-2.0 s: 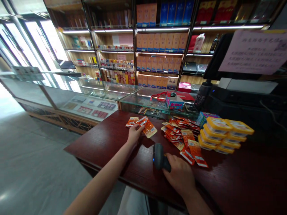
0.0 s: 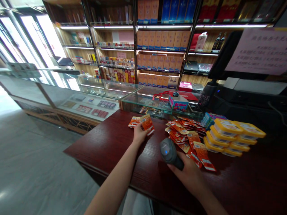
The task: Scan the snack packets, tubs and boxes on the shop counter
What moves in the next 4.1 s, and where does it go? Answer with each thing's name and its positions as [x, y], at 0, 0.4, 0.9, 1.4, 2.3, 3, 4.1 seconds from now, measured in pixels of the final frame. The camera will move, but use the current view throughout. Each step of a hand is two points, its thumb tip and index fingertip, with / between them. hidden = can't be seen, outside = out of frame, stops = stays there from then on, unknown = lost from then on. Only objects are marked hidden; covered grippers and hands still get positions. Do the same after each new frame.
gray handheld barcode scanner: [170, 153] [170, 143] [170, 144] [170, 144] [165, 159] stops
orange snack packet: [147, 124] [151, 127] [152, 126] [154, 128] [173, 123] hidden hidden
orange snack packet: [134, 122] [134, 122] [134, 122] [134, 122] [134, 122] [134, 122] [137, 116]
left hand: [152, 129]/[147, 125] [154, 132]/[152, 126] [156, 133]/[152, 126] [157, 133]/[153, 127] [169, 123]/[166, 124] [155, 123]/[156, 122] [139, 120]/[136, 119]
right hand: [171, 162]/[170, 155] [165, 154]/[166, 146] [165, 154]/[166, 147] [166, 153]/[166, 146] [172, 168]/[169, 157] stops

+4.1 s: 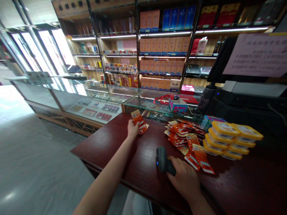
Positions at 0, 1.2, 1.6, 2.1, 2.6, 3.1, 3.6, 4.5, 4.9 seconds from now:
gray handheld barcode scanner: [164, 162] [168, 145] [167, 150] [163, 161] [164, 161] [165, 162] [164, 162] [167, 146] [166, 149]
orange snack packet: [138, 119] [153, 129] [152, 129] [155, 126] [174, 123] hidden hidden hidden hidden
orange snack packet: [143, 128] [143, 128] [143, 128] [143, 128] [143, 128] [143, 128] [145, 126] [150, 131] [150, 131]
left hand: [140, 122]/[137, 122] [155, 136]/[151, 133] [154, 135]/[150, 132] [155, 128]/[152, 127] [178, 126]/[177, 127] [165, 126]/[165, 123] [145, 130]/[140, 127] [155, 137]/[149, 133] [154, 135]/[150, 132]
right hand: [171, 170]/[168, 160] [162, 154]/[164, 151] [164, 159]/[166, 150] [171, 170]/[168, 161] [172, 170]/[169, 159] [172, 170]/[169, 161] [172, 170]/[169, 161] [161, 155]/[164, 154] [163, 159]/[165, 153]

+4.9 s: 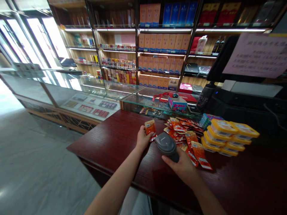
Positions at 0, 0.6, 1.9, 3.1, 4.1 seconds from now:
gray handheld barcode scanner: [167, 146] [166, 158] [171, 161] [237, 173] [216, 173]
orange snack packet: [150, 128] [156, 122] hidden hidden hidden
orange snack packet: [191, 156] [191, 156] [191, 156] [193, 152] [185, 143]
left hand: [154, 133]/[149, 129] [156, 124]/[154, 125] [163, 129]/[161, 129] [200, 151]/[196, 150] [181, 148]/[178, 147]
right hand: [163, 156]/[165, 150] [173, 166]/[171, 156] [175, 172]/[175, 162] [237, 185]/[237, 181] [209, 186]/[212, 187]

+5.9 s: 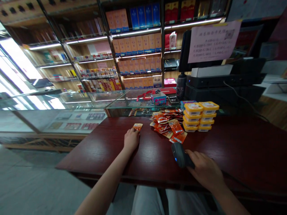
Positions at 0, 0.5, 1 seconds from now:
gray handheld barcode scanner: [181, 155] [182, 155] [185, 149]
orange snack packet: [137, 128] [129, 122] [129, 122]
left hand: [139, 134]/[139, 134] [145, 128]/[145, 125] [176, 145]/[176, 143]
right hand: [191, 164]/[186, 153] [191, 162]/[187, 151] [193, 157]/[192, 147]

